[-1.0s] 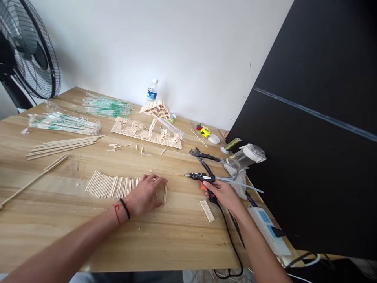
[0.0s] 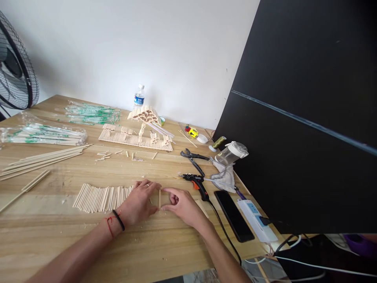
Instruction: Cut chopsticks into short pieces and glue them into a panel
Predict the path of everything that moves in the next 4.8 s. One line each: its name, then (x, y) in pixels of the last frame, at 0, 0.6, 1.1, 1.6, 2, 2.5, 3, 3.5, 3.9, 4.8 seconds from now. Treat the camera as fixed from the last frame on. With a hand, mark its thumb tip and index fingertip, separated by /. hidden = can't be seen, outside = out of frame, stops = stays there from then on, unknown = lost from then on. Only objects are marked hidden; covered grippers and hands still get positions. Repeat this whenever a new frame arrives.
glued pair of short chopstick pieces: (160, 198) (161, 199) (161, 199) (161, 199) (161, 198) (161, 199) (164, 198) (159, 183) stops
left hand: (155, 207)/(162, 191) (154, 207)/(163, 191) (156, 208)/(164, 191) (156, 205)/(164, 191) (157, 206)/(164, 191) (156, 209)/(163, 192) (158, 208)/(165, 189) (152, 192)/(156, 176) (152, 195)/(153, 178) (155, 197)/(156, 178)
right hand: (162, 208)/(159, 191) (166, 198)/(161, 191) (165, 205)/(160, 191) (164, 206)/(160, 191) (163, 206)/(160, 191) (167, 194)/(159, 191) (170, 192)/(163, 192) (162, 173)/(165, 177) (159, 181)/(162, 189) (162, 196)/(157, 173)

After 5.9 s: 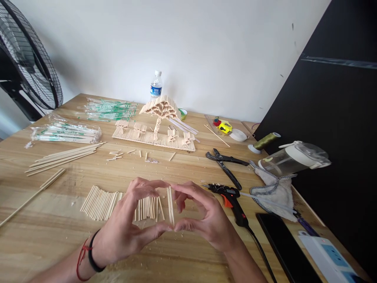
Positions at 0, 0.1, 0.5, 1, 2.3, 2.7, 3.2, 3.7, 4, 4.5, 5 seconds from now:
left hand: (168, 223)/(160, 197) (168, 225)/(161, 197) (172, 233)/(165, 189) (169, 230)/(168, 192) (170, 228)/(167, 196) (170, 228)/(166, 197) (170, 227)/(166, 196) (174, 233)/(170, 186) (175, 237)/(173, 188) (177, 244)/(174, 195) (165, 223)/(166, 190)
right hand: (173, 231)/(169, 187) (175, 233)/(170, 186) (177, 232)/(171, 189) (175, 236)/(173, 190) (172, 238)/(174, 195) (171, 236)/(173, 195) (170, 238)/(173, 196) (174, 240)/(173, 193) (173, 243)/(173, 194) (173, 245)/(171, 193) (179, 193)/(182, 199)

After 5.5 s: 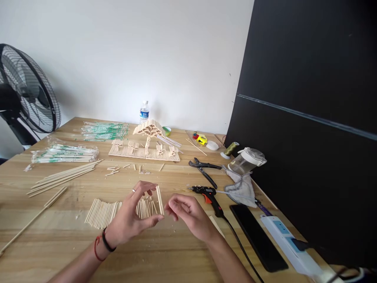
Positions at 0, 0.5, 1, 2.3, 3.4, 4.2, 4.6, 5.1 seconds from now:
black hot glue gun: (208, 193) (207, 193) (215, 175) (180, 186) (173, 201) stops
glued pair of short chopstick pieces: (160, 200) (159, 199) (147, 192) (135, 183) (140, 188) stops
left hand: (162, 214)/(158, 188) (161, 214)/(158, 187) (146, 206)/(147, 181) (135, 195)/(136, 174) (140, 202)/(140, 178) (140, 204)/(140, 178) stops
right hand: (167, 201)/(164, 212) (212, 203)/(216, 205) (208, 189)/(209, 188) (171, 190)/(169, 197) (171, 204)/(168, 217) (171, 206)/(170, 220) stops

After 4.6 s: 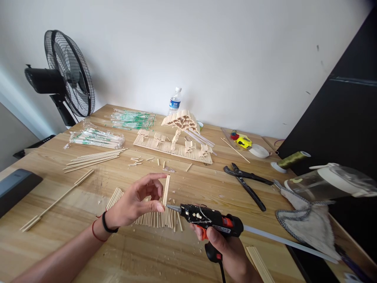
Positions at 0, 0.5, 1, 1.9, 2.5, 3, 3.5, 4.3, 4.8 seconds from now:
black hot glue gun: (211, 220) (211, 220) (212, 218) (214, 215) (214, 212) (214, 210) (216, 209) (212, 193) (204, 196)
glued pair of short chopstick pieces: (166, 191) (167, 192) (167, 193) (169, 196) (170, 199) (171, 201) (172, 202) (166, 197) (130, 156)
left hand: (165, 210)/(168, 177) (165, 211)/(168, 178) (166, 214)/(170, 179) (167, 219)/(172, 181) (168, 221)/(173, 183) (168, 223)/(174, 184) (170, 225)/(176, 185) (163, 219)/(170, 181) (128, 169)/(133, 147)
right hand: (209, 227)/(200, 239) (209, 226)/(201, 240) (210, 223)/(202, 237) (211, 220)/(204, 234) (211, 216)/(205, 231) (211, 214)/(206, 228) (213, 212)/(208, 227) (201, 194)/(210, 201) (189, 194)/(191, 188)

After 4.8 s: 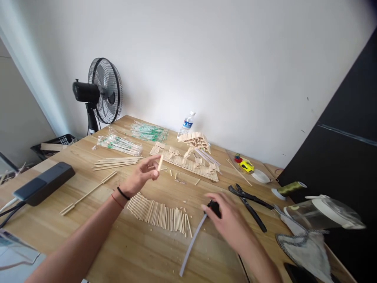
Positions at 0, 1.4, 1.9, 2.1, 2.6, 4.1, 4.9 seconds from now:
glued pair of short chopstick pieces: (160, 163) (170, 173) (196, 211) (196, 211) (196, 212) (196, 214) (197, 215)
single short chopstick piece: hidden (176, 200) (202, 215) stops
left hand: (159, 173)/(162, 156) (168, 186)/(169, 161) (195, 234)/(201, 195) (195, 235)/(201, 197) (195, 237)/(201, 198) (196, 241)/(200, 200) (196, 242)/(199, 199)
right hand: (202, 203)/(203, 199) (173, 209)/(178, 189) (201, 230)/(215, 206) (200, 230)/(212, 205) (202, 232)/(212, 206) (201, 234)/(210, 205) (202, 236)/(208, 202)

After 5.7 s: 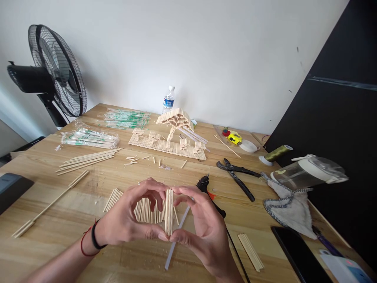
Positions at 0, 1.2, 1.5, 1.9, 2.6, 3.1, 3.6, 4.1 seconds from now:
glued pair of short chopstick pieces: (168, 212) (168, 203) (167, 199) (162, 187) (163, 229) (131, 273) (132, 271) (132, 270)
single short chopstick piece: (171, 213) (171, 204) (170, 199) (164, 187) (167, 230) (134, 274) (134, 272) (135, 271)
left hand: (168, 241)/(171, 190) (167, 223)/(170, 180) (168, 215)/(168, 182) (163, 195)/(159, 179) (158, 247)/(166, 209) outside/(133, 244) outside/(134, 247) outside/(135, 246)
right hand: (172, 237)/(179, 191) (167, 221)/(178, 186) (170, 211)/(176, 185) (194, 184)/(187, 192) (170, 244)/(174, 209) outside/(135, 251) outside/(135, 253) outside/(135, 253)

